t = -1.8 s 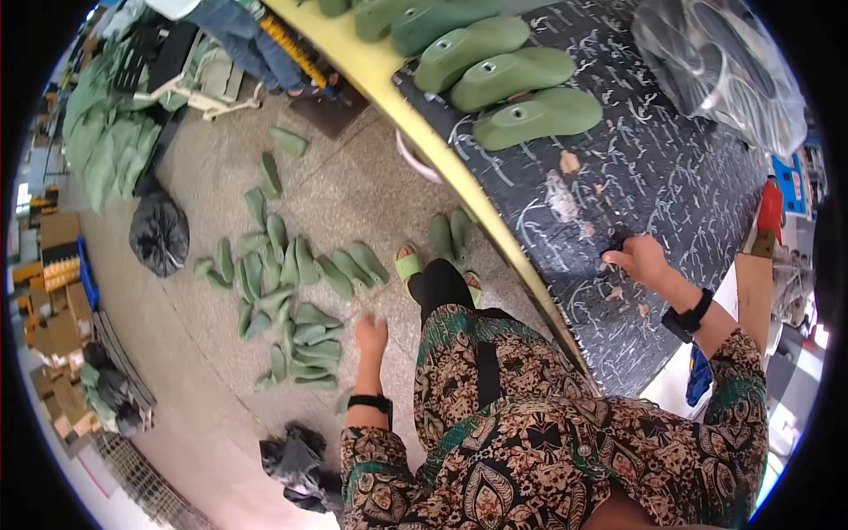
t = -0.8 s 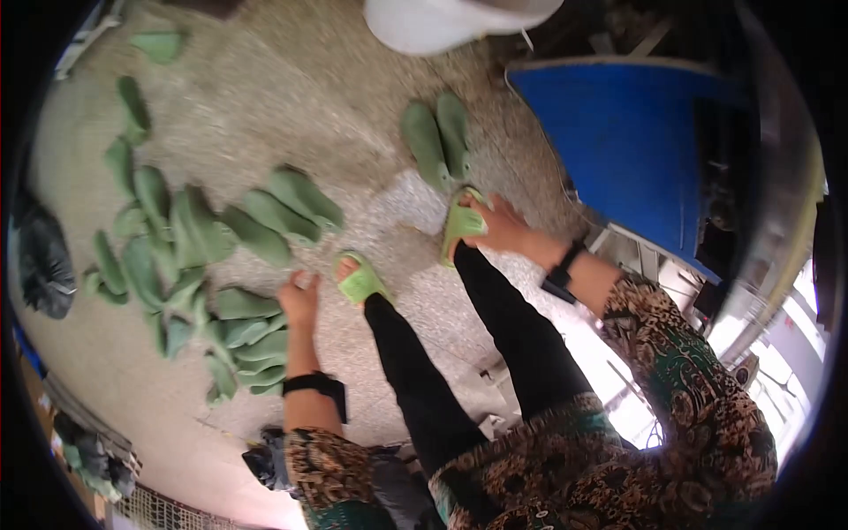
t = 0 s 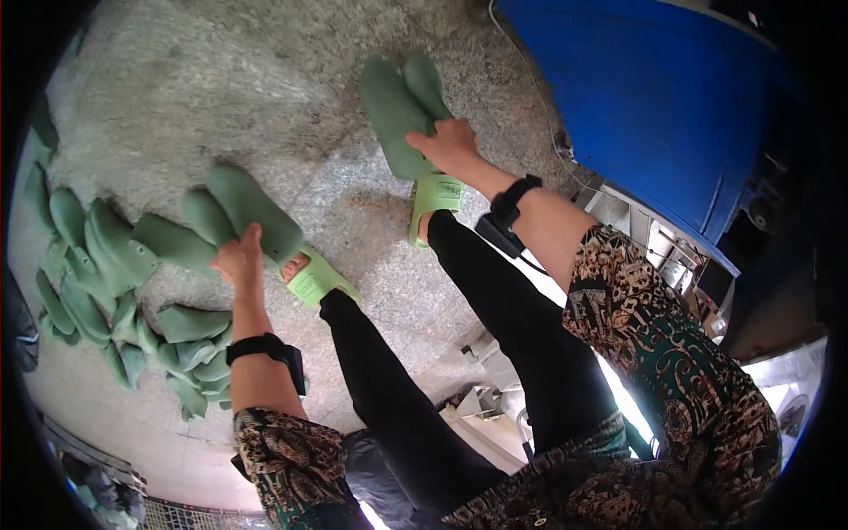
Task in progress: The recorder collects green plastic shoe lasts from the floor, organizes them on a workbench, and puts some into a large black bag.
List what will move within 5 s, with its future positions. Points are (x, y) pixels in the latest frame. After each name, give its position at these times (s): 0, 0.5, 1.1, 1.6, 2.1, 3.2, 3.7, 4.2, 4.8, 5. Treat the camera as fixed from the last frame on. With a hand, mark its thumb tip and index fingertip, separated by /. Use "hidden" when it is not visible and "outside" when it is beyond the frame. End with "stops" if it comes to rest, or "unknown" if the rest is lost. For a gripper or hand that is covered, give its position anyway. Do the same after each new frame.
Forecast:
pair of green shoe lasts: (404, 113) (631, 332) hidden (809, 211) (802, 218) (807, 212) stops
pair of green shoe lasts: (238, 215) (285, 417) hidden hidden hidden hidden hidden hidden hidden hidden
left hand: (257, 227)/(240, 246) (309, 448)/(267, 441) unknown
right hand: (412, 140)/(440, 132) (636, 358)/(623, 313) (816, 278)/(800, 267) (796, 231)/(780, 223) (802, 164)/(801, 154) (778, 325)/(771, 301) unknown

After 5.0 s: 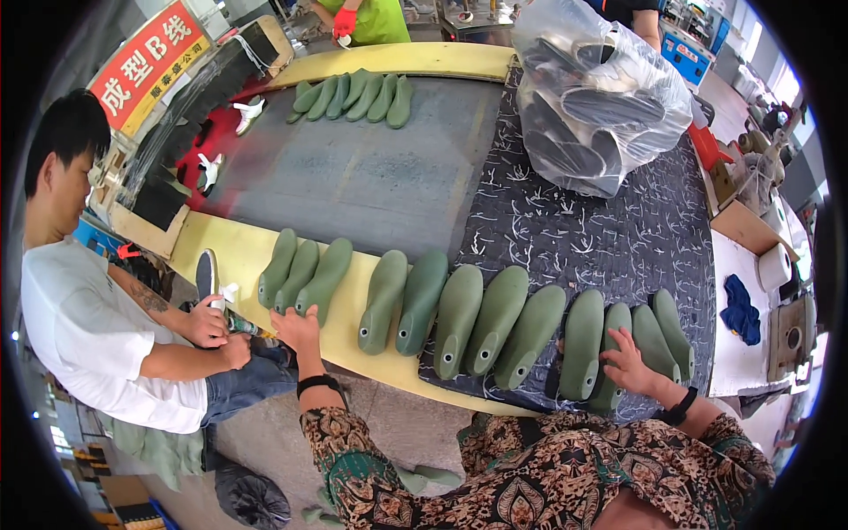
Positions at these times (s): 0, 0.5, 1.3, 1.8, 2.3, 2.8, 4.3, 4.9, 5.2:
light and dark green shoe last pair: (403, 301) (405, 289) (344, 287) (344, 287) (344, 287) (344, 287) hidden hidden hidden
pair of green shoe lasts: (478, 321) (478, 321) (489, 301) (465, 310) (445, 310) (445, 310) hidden hidden hidden
green shoe last: (530, 335) (530, 335) (530, 335) (530, 335) (530, 335) (466, 314) (469, 328) hidden hidden
left hand: (314, 308)/(292, 312) (413, 322)/(385, 319) (486, 337)/(460, 336) (448, 344)/(425, 337) (500, 353)/(479, 331) (444, 340)/(425, 321) outside (507, 513)/(507, 513) (451, 498)/(443, 495)

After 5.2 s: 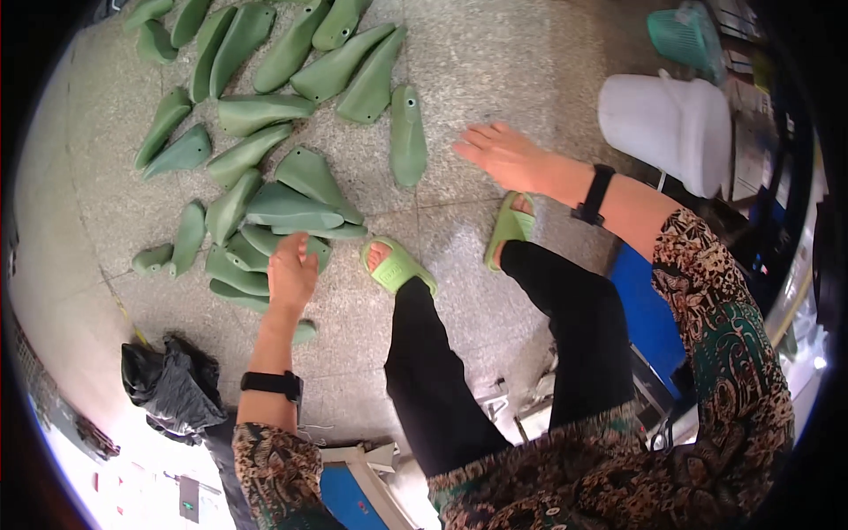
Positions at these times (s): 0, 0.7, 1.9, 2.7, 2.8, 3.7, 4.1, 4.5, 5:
green shoe last: (408, 135) (402, 141) (450, 91) (460, 101) (460, 101) (495, 80) (529, 99) stops
green shoe last: (371, 77) (390, 61) (418, 134) (383, 136) (381, 136) (413, 128) (413, 128) (441, 116) (438, 117)
green shoe last: (338, 66) (338, 66) (338, 66) (396, 48) (458, 38) (458, 88) (499, 94) stops
green shoe last: (342, 20) (342, 20) (342, 20) (342, 20) (342, 20) (354, 4) (369, 47) (400, 119) (399, 117)
green shoe last: (290, 49) (290, 49) (290, 49) (290, 49) (290, 49) (290, 49) (290, 49) (290, 49) (306, 38)
left hand: (316, 257)/(308, 236) (372, 114)/(359, 61) (445, 157)/(391, 137) (402, 173)/(377, 144) (402, 174)/(377, 145) (341, 24)/(333, 3) (360, 61)/(350, 67) (438, 152)/(429, 150) (301, 44)/(281, 23)
right hand: (493, 159)/(461, 140) (433, 157)/(439, 134) (465, 129)/(466, 93) (392, 27)/(397, 25) (449, 15)/(456, 10) (469, 129)/(453, 104) (482, 113)/(482, 83) (443, 164)/(433, 131) (415, 191)/(414, 176)

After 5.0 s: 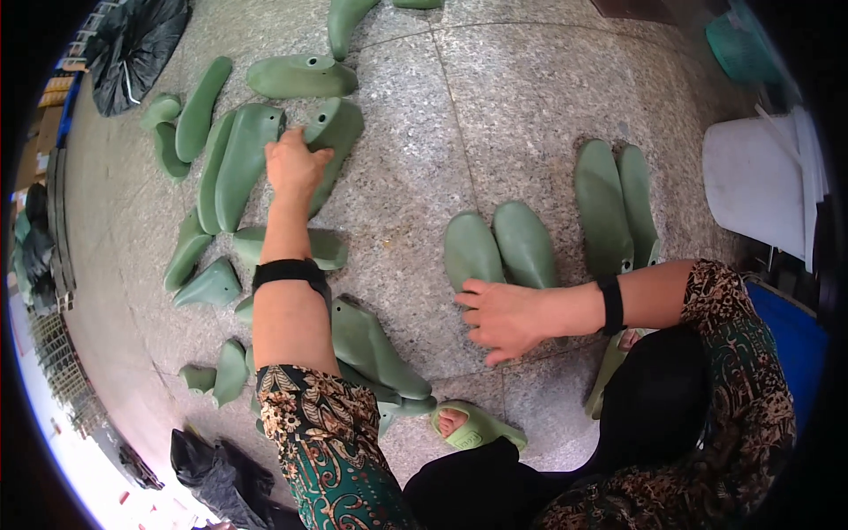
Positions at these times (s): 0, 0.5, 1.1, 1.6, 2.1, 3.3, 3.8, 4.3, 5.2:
green shoe last: (526, 248) (565, 224) (569, 232) (569, 232) (569, 232) (561, 254) (577, 276) (718, 424) hidden
green shoe last: (473, 256) (521, 238) (524, 243) (524, 243) (524, 243) (516, 262) (536, 296) (676, 441) hidden
green shoe last: (329, 148) (397, 284) (395, 334) (395, 334) (404, 303) (417, 291) (419, 355) outside hidden
green shoe last: (289, 246) (289, 246) (289, 218) (463, 314) (456, 301) (463, 285) (469, 366) outside hidden
left hand: (329, 154)/(299, 126) (416, 333)/(438, 309) (320, 217)/(300, 209) (434, 278)/(408, 257) (462, 359)/(423, 327) (492, 334)/(456, 339) (471, 395)/(435, 395) outside unknown
right hand: (500, 354)/(498, 332) (539, 313)/(536, 301) (532, 302)/(518, 286) (493, 336)/(467, 277) (471, 344)/(464, 304) (541, 331)/(562, 307) (564, 342)/(583, 328) (690, 481)/(707, 447) unknown

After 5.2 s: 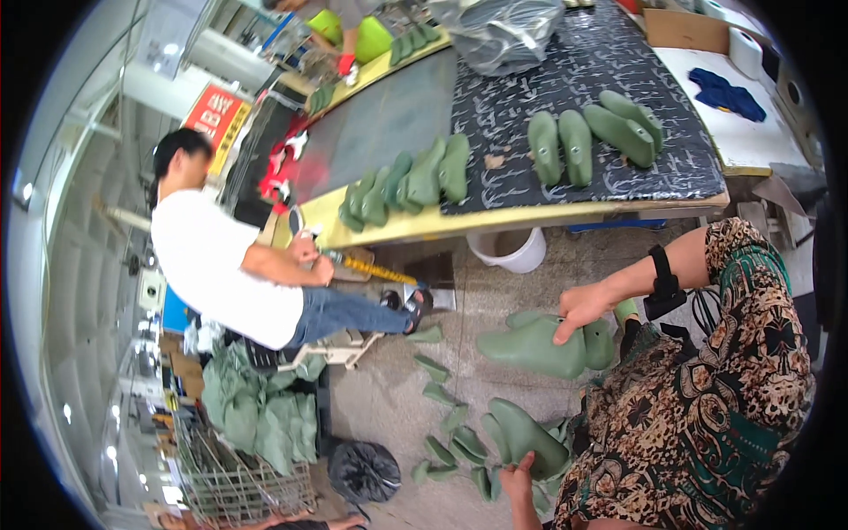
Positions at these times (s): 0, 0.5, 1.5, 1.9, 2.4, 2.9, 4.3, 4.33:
green shoe last: (583, 339) (622, 183) (590, 70) (590, 67) hidden hidden hidden hidden
green shoe last: (534, 348) (563, 148) (570, 79) (573, 78) (581, 74) hidden hidden hidden
green shoe last: (498, 437) (503, 263) (518, 89) (523, 95) (523, 95) (523, 95) hidden hidden
green shoe last: (529, 436) (536, 273) (547, 94) (548, 92) (548, 92) (548, 92) hidden hidden
left hand: (529, 454)/(521, 458) (533, 301)/(523, 299) (553, 100)/(539, 115) (536, 161)/(532, 156) (614, 423)/(616, 430) (568, 430)/(573, 429) (639, 405)/(640, 402) (634, 408)/(636, 404)
right hand: (558, 342)/(576, 332) (593, 140)/(606, 156) (588, 91)/(602, 89) (590, 83)/(603, 81) (580, 73)/(580, 55) (551, 255)/(548, 254) (502, 344)/(503, 339) (500, 347)/(502, 342)

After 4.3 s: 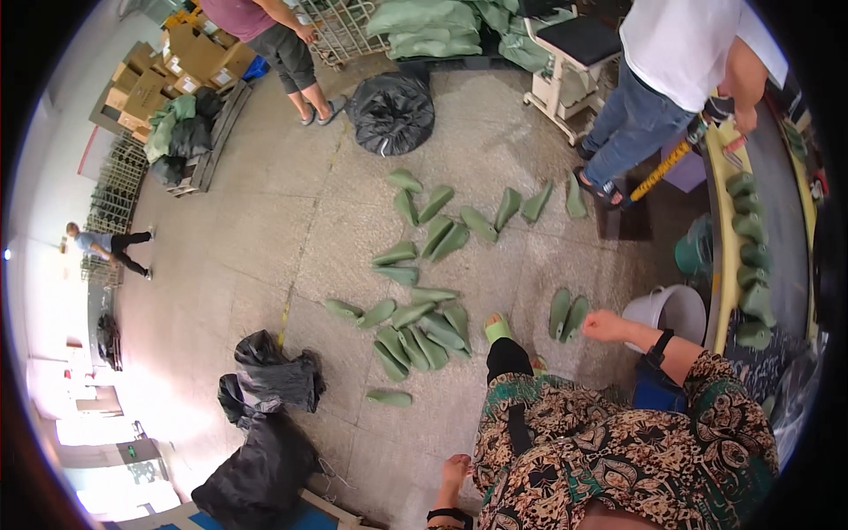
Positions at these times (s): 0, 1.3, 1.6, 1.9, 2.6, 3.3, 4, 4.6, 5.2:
large black bag tied with white string: (392, 113) (392, 113) (392, 113) (402, 131) (398, 116) (411, 155) (420, 177) (432, 195) (464, 238)
left hand: (464, 458)/(467, 458) (453, 327)/(456, 327) (481, 295)/(485, 297) (516, 307)/(521, 309) (501, 307)/(507, 307) (512, 440)/(518, 441) (533, 435)/(533, 434) (429, 332)/(433, 333) (504, 291)/(499, 291)
right hand: (582, 332)/(584, 331) (412, 107)/(416, 104) (369, 129)/(368, 122) (408, 131)/(413, 125) (417, 130)/(427, 127) (419, 151)/(424, 149) (440, 160)/(444, 159) (483, 256)/(488, 262) (504, 283)/(507, 275)

